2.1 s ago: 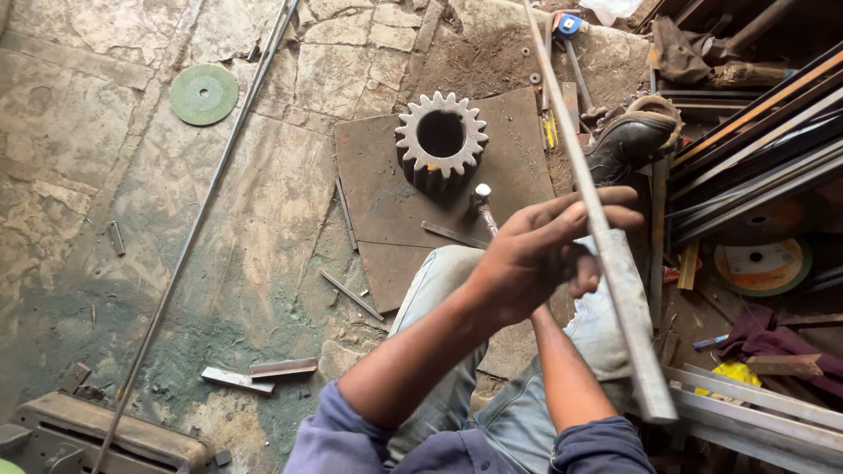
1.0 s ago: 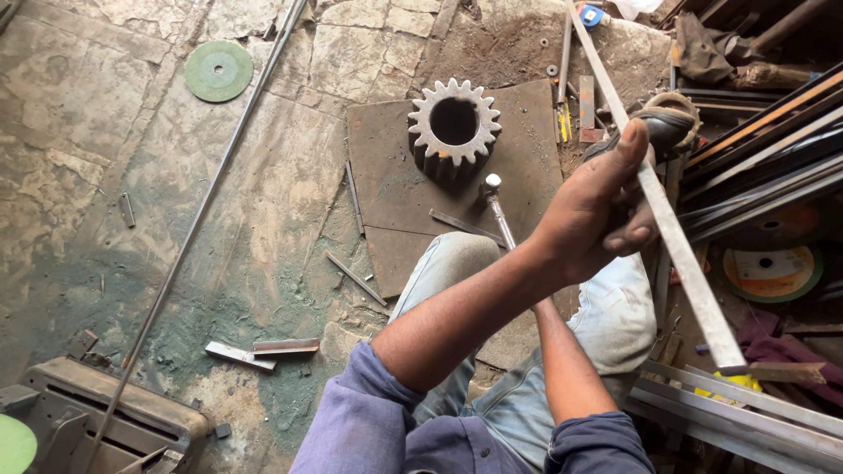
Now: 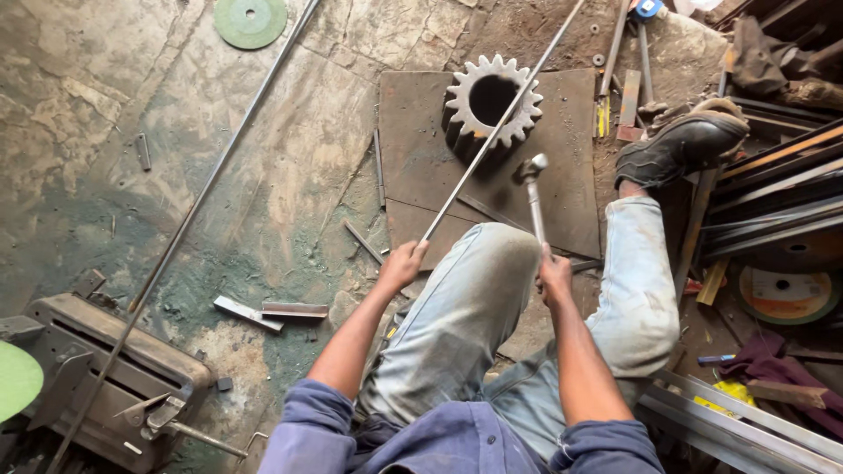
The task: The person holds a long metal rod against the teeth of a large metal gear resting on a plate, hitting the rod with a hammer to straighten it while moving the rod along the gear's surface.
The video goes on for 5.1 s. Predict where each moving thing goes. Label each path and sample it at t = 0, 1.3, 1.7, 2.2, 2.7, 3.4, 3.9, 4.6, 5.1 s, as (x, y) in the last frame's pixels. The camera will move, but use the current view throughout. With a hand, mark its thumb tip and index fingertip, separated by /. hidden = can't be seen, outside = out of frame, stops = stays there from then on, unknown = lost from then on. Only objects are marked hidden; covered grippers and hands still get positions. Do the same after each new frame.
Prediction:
long square metal rod: (494, 136) (496, 140) (682, 148) (743, 151) (666, 138) (489, 140) (494, 136) (571, 128) (749, 122)
metal-handled hammer: (535, 207) (545, 182) (555, 207) (548, 211) (550, 201) (574, 165) (536, 149) (550, 202) (549, 201)
left hand: (425, 241)/(419, 253) (442, 233)/(448, 246) (666, 273)/(693, 207) (740, 258)/(764, 304) (628, 236)/(651, 265) (402, 282)/(392, 287) (404, 283)/(394, 291) (521, 237)/(533, 247) (736, 164)/(758, 210)
right hand: (543, 239)/(535, 261) (546, 225)/(547, 242) (549, 250)/(546, 259) (549, 256)/(547, 266) (544, 251)/(541, 262) (567, 222)/(555, 230) (541, 191)/(548, 185) (549, 244)/(546, 247) (547, 246)/(544, 247)

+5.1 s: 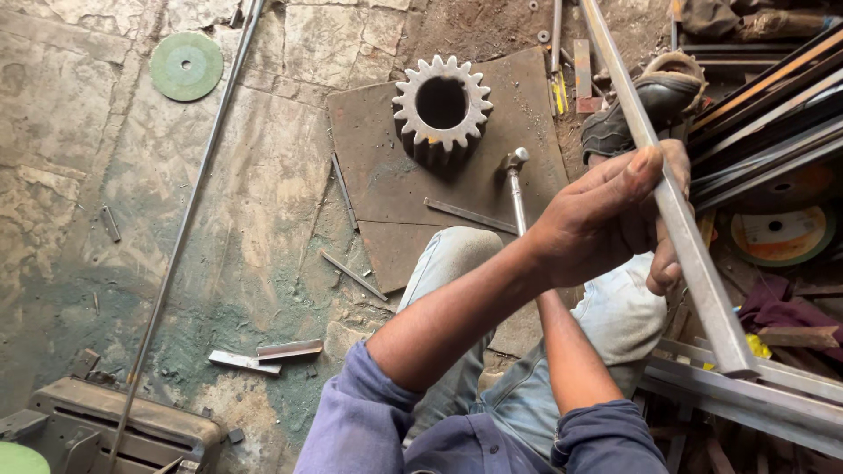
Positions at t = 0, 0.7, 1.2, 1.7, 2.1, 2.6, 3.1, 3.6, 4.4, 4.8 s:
long square metal rod: (635, 116) (488, 111) (447, 141) (439, 171) (445, 146) (503, 155) (641, 155) (661, 152) (456, 120) (444, 146)
metal-handled hammer: (518, 195) (515, 204) (515, 184) (504, 120) (502, 165) (527, 203) (518, 188) (517, 183) (523, 207) (527, 172)
left hand: (632, 160)/(666, 200) (457, 184)/(483, 208) (389, 279)/(396, 294) (376, 308)/(386, 326) (377, 309)/(383, 323) (476, 236)/(493, 253) (627, 171)/(668, 199) (641, 153)/(678, 187) (402, 239)/(401, 257) (366, 315)/(358, 320)
right hand: (525, 240)/(523, 240) (516, 238)/(515, 240) (521, 225)/(517, 236) (508, 174)/(507, 182) (509, 200)/(524, 197) (529, 240)/(529, 253) (520, 241)/(537, 224) (519, 251)/(520, 259) (523, 236)/(522, 249) (529, 218)/(525, 233)

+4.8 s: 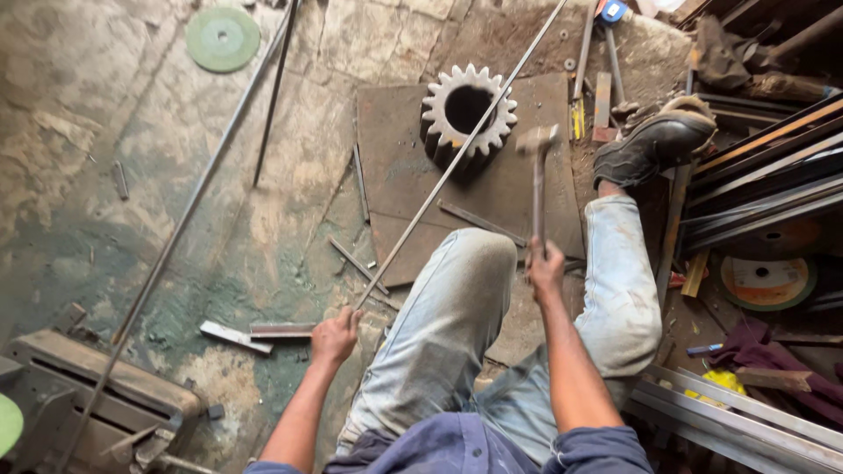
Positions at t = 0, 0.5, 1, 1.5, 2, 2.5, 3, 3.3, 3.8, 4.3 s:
long square metal rod: (461, 154) (446, 171) (450, 167) (452, 167) (526, 138) (762, 209) (789, 199) (794, 183) (618, 171) (482, 133)
metal-handled hammer: (539, 191) (515, 143) (509, 156) (529, 225) (530, 228) (528, 216) (532, 223) (533, 216) (535, 260) (531, 232)
left hand: (360, 310)/(350, 314) (337, 338)/(328, 346) (339, 337)/(335, 341) (391, 281)/(393, 283) (466, 255)/(476, 238) (753, 352)/(792, 338) (774, 303)/(795, 363) (775, 290)/(813, 339) (561, 282)/(584, 301) (386, 295)/(381, 312)
right hand: (534, 236)/(528, 250) (509, 189)/(514, 207) (516, 198)/(524, 209) (517, 270)/(527, 273) (516, 273)/(530, 269) (521, 273)/(534, 271) (521, 280)/(534, 277) (522, 281)/(535, 279) (520, 276)/(533, 275) (513, 272)/(527, 271)

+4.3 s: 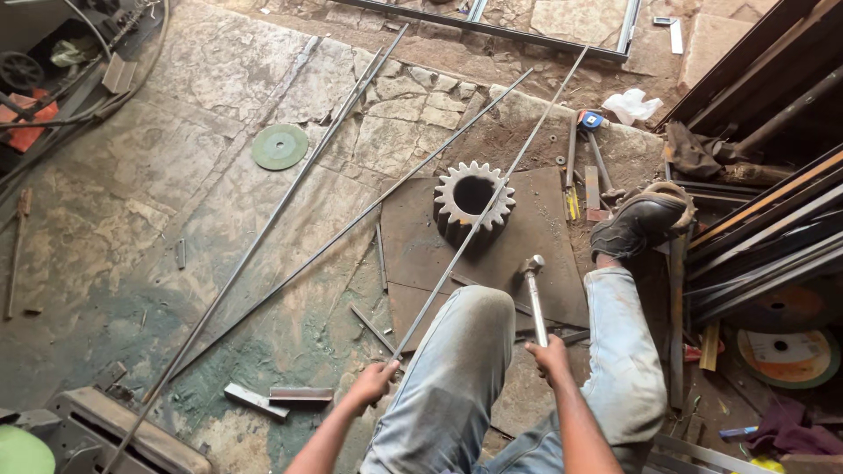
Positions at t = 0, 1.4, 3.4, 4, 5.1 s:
long square metal rod: (485, 215) (488, 224) (565, 136) (593, 132) (593, 139)
metal-handled hammer: (536, 303) (533, 228) hidden (538, 311) (533, 300)
left hand: (400, 355)/(396, 374) (420, 327)/(414, 346) (544, 229)/(568, 217) (571, 221)/(600, 214) (565, 227)/(589, 217)
right hand: (522, 341)/(536, 342) (530, 280)/(530, 280) unknown

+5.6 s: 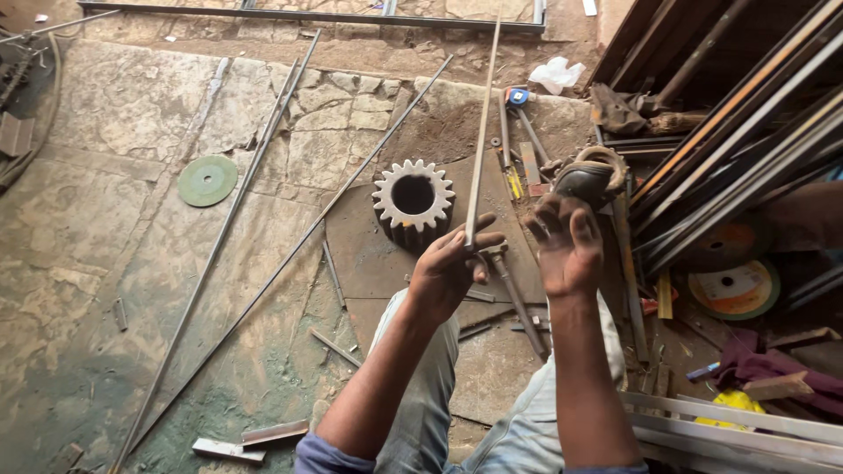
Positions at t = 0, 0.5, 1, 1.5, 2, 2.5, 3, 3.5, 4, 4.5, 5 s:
long square metal rod: (483, 132) (478, 126) (484, 126) (497, 125) (497, 126) (492, 126) (503, 123) (502, 122) (501, 123) (505, 102) (521, 87)
metal-handled hammer: (516, 300) (516, 300) (516, 300) (504, 275) (507, 281) (495, 280) (496, 256) (501, 269) (501, 271) (501, 289) (494, 279)
left hand: (460, 235)/(488, 217) (456, 232)/(484, 216) (471, 237)/(495, 220) (487, 247)/(514, 229) (482, 247)/(511, 230) (484, 250)/(519, 223) (505, 247)/(536, 220) (502, 236)/(529, 216) (499, 242)/(529, 222) (516, 203)/(551, 190) (539, 148)/(570, 161)
right hand: (579, 220)/(566, 218) (624, 187)/(560, 166) (522, 237)/(503, 239) (484, 305)/(504, 294) (488, 316)/(504, 308) (479, 306)/(489, 306) (496, 295)/(511, 281) (495, 293)/(512, 284) (496, 297)/(511, 292) (504, 301)/(508, 295) (503, 301)/(510, 292)

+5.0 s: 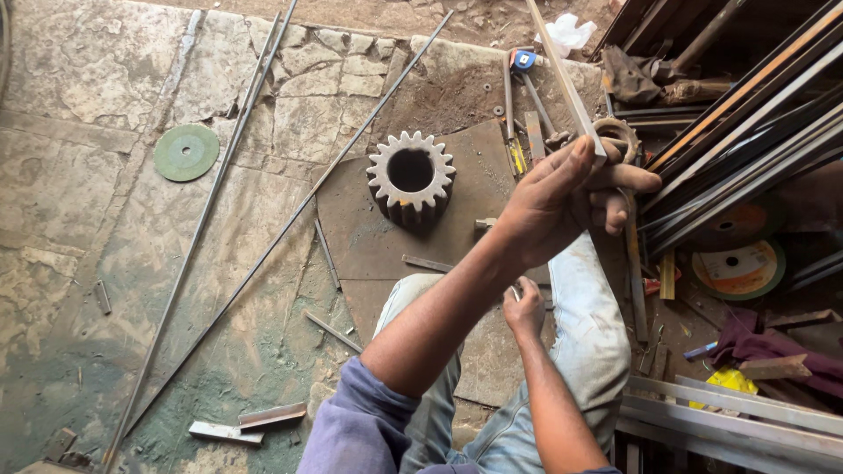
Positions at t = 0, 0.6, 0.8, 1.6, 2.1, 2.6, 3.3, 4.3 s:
long square metal rod: (558, 68) (547, 71) (529, 78) (430, 175) (432, 188) (431, 193) (432, 174) (566, 105)
metal-handled hammer: (511, 279) (507, 284) (504, 273) (486, 259) (462, 172) (446, 160) (485, 250) (487, 236)
left hand: (575, 142)/(611, 159) (564, 134)/(595, 156) (525, 160)/(562, 170) (386, 301)/(383, 302) (381, 316)/(378, 319) (370, 341)/(369, 346) (385, 308)/(387, 322) (572, 141)/(600, 165)
right hand: (510, 286)/(517, 276) (508, 289)/(513, 283) (508, 290)/(512, 281) (488, 290)/(491, 299) (492, 239)/(495, 232) (488, 216)/(490, 215) (503, 287)/(505, 291) (500, 294)/(507, 299)

